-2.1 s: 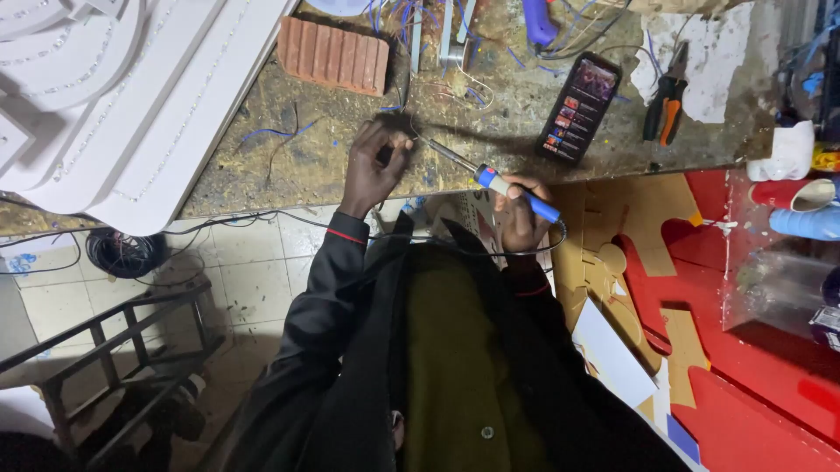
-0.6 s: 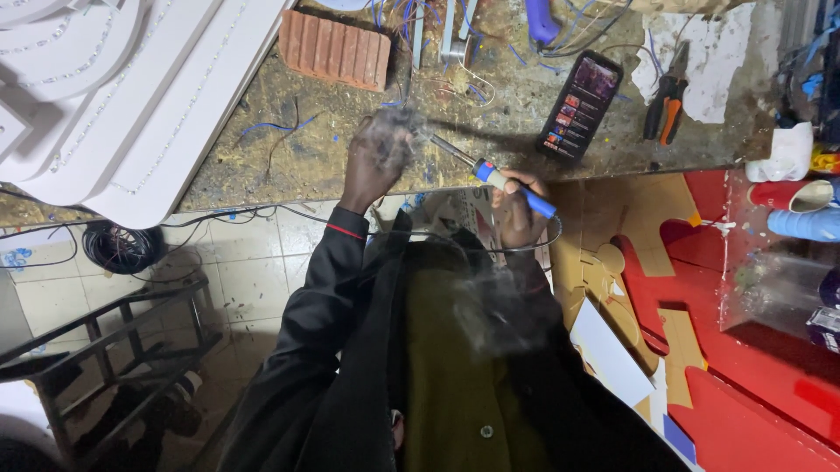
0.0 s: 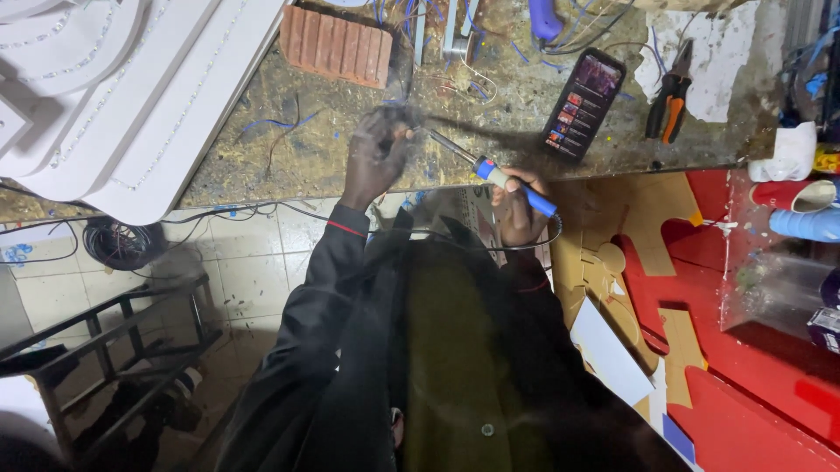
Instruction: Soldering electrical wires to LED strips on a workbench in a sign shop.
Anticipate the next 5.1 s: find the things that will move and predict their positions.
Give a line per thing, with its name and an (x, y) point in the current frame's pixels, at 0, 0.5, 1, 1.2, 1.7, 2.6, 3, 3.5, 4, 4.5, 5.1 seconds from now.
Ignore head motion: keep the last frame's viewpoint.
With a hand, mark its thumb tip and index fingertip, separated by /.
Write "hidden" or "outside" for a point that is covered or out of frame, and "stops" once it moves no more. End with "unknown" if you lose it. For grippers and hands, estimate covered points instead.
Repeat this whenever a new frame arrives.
blue-handled soldering iron: (486, 168) (490, 164) (468, 154) (472, 156) (517, 160) (493, 143) (475, 117) (529, 102) (562, 100) (582, 94) (539, 94)
left hand: (408, 130)/(410, 126) (390, 127)/(387, 126) (283, 106)/(283, 110) (289, 100)/(292, 93) (290, 90)/(291, 88) (305, 114)/(302, 108) (332, 126)/(329, 117) (370, 79)/(362, 73) (479, 31)/(490, 27) outside outside
right hand: (512, 183)/(505, 169) (517, 179)/(513, 163) (497, 167)/(494, 155) (495, 175)/(493, 159) (552, 174)/(534, 157) (536, 158)/(520, 142) (514, 139)/(499, 117) (542, 139)/(551, 111) (564, 139)/(573, 110) (579, 132)/(586, 106) (534, 135)/(545, 106)

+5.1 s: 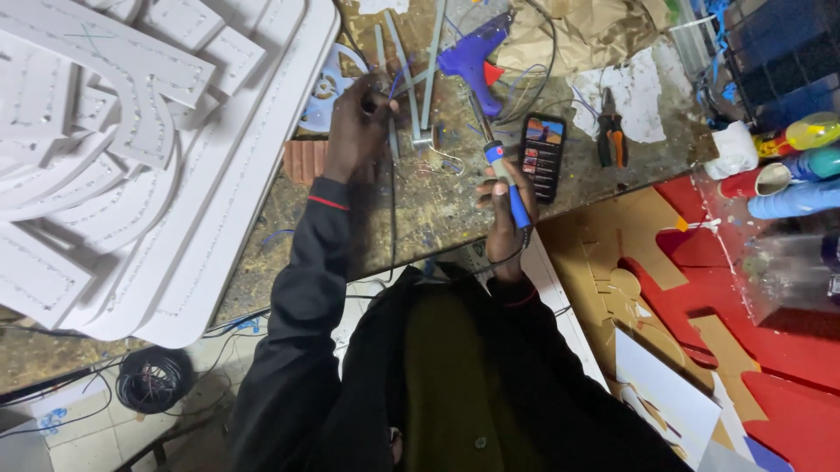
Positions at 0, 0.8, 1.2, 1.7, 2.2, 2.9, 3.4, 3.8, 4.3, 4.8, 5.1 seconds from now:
blue-handled soldering iron: (495, 155) (477, 153) (461, 165) (465, 176) (474, 212) (466, 236) (460, 234) stops
short blue wire: (396, 84) (412, 203) (402, 225) (382, 221) (382, 213) stops
left hand: (392, 102)/(385, 77) (390, 211)/(390, 201) (404, 235)/(404, 218) (391, 224)/(389, 220) (393, 212)/(385, 215) (398, 211)/(392, 216) (396, 210)/(388, 216) (399, 211)/(389, 217) (397, 208)/(389, 216) (390, 213)/(390, 209) (398, 207)/(394, 211)
right hand: (501, 186)/(503, 163) (436, 203)/(452, 195) (429, 219)/(441, 213) (452, 227)/(445, 207) (497, 234)/(491, 215) (490, 249)/(480, 234) (486, 246)/(476, 234) stops

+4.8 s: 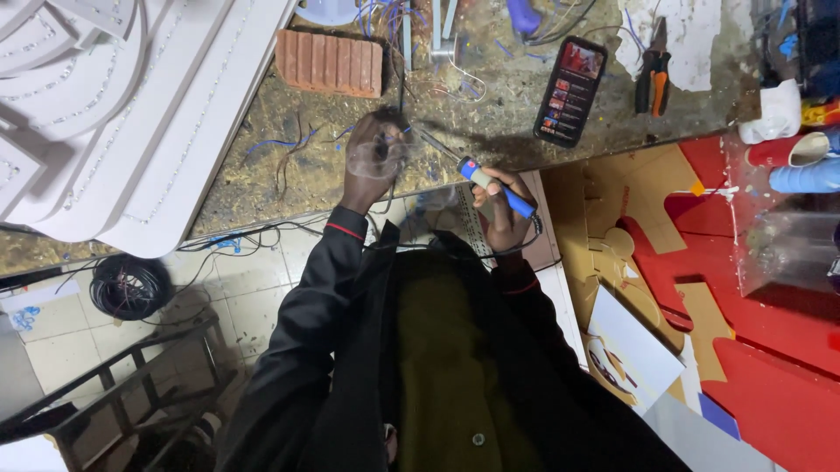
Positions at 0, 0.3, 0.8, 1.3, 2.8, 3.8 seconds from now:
blue-handled soldering iron: (469, 168) (469, 168) (469, 169) (481, 158) (521, 153) (497, 131)
short blue wire: (386, 130) (385, 128) (386, 131) (345, 130) hidden hidden
left hand: (397, 135)/(397, 131) (406, 131)/(401, 134) (401, 134)/(399, 135) (349, 132)/(345, 133) (396, 12)/outside outside
right hand: (494, 185)/(484, 170) (493, 183)/(485, 169) (493, 185)/(483, 170) (512, 178)/(505, 158) (549, 179)/(539, 161) (525, 154)/(519, 137)

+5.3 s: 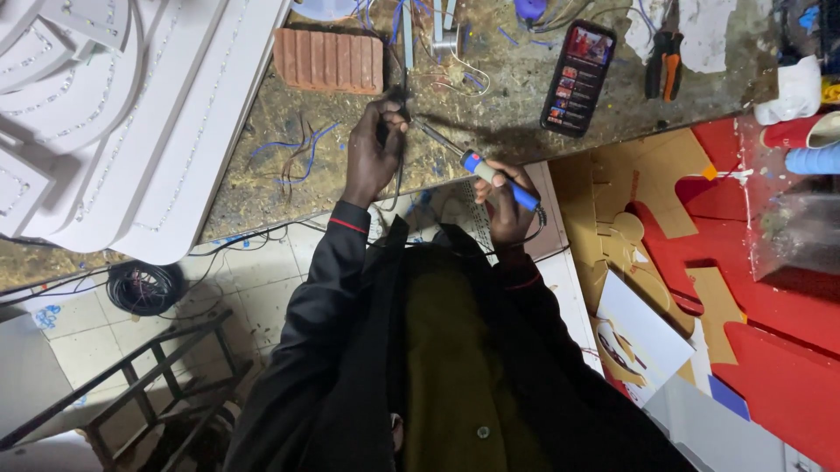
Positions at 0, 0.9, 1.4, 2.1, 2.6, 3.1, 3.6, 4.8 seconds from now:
blue-handled soldering iron: (472, 163) (472, 158) (471, 156) (471, 145) (479, 137) (498, 124) (533, 112) (518, 49)
left hand: (401, 125)/(398, 110) (403, 118)/(394, 117) (406, 117)/(397, 102) (393, 112)/(383, 116) (317, 111)/(311, 87) (352, 52)/(365, 55) (397, 7)/outside (410, 94)/(409, 85)
right hand: (497, 180)/(489, 163) (496, 175)/(487, 157) (496, 173)/(486, 155) (498, 164)/(490, 146) (509, 155)/(502, 136) (523, 150)/(520, 130) (556, 144)/(549, 122) (502, 97)/(502, 73)

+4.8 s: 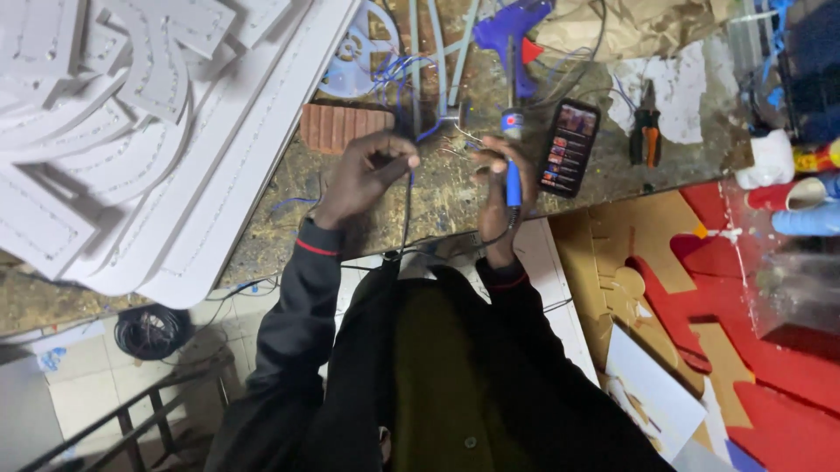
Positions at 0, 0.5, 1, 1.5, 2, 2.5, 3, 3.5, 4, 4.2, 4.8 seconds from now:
blue-handled soldering iron: (512, 123) (496, 134) (459, 150) (468, 199) (484, 209) (474, 202) stops
short blue wire: (428, 132) (451, 192) (426, 204) (407, 194) (411, 182) (409, 182) (405, 182) (405, 183) (407, 185) (408, 184) (399, 187)
left hand: (418, 159)/(417, 151) (430, 207)/(432, 188) (436, 200)/(428, 202) (414, 189)/(411, 186) (418, 180)/(414, 177) (415, 180)/(412, 177) (415, 183)/(412, 167) (414, 185)/(410, 168) (413, 183)/(408, 177) (416, 183)/(415, 184) (410, 181)/(406, 174)
right hand: (499, 162)/(499, 142) (480, 167)/(491, 164) (450, 185)/(458, 178) (479, 233)/(484, 209) (513, 224)/(502, 209) (502, 214)/(494, 200) stops

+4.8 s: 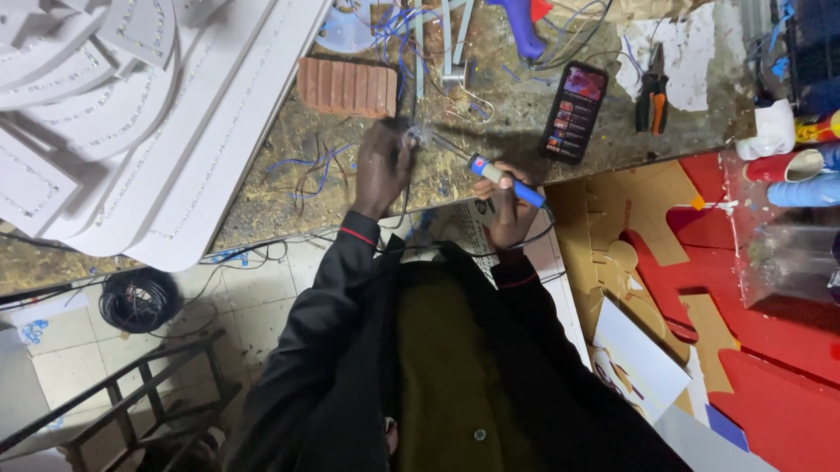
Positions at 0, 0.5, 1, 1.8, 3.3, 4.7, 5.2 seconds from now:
blue-handled soldering iron: (479, 165) (483, 157) (514, 148) (534, 154) (481, 164) stops
short blue wire: (406, 139) (330, 134) (328, 154) stops
short thin wire: hidden hidden hidden (453, 12) (416, 130) stops
left hand: (412, 140)/(408, 133) (353, 145)/(342, 133) (388, 109)/(390, 96) (457, 2)/(443, 19) (417, 133)/(416, 136) (396, 147)/(398, 153) (421, 134)/(418, 130)
right hand: (507, 180)/(499, 165) (516, 171)/(507, 156) (538, 166)/(532, 152) (554, 175)/(552, 159) (507, 179)/(500, 165) stops

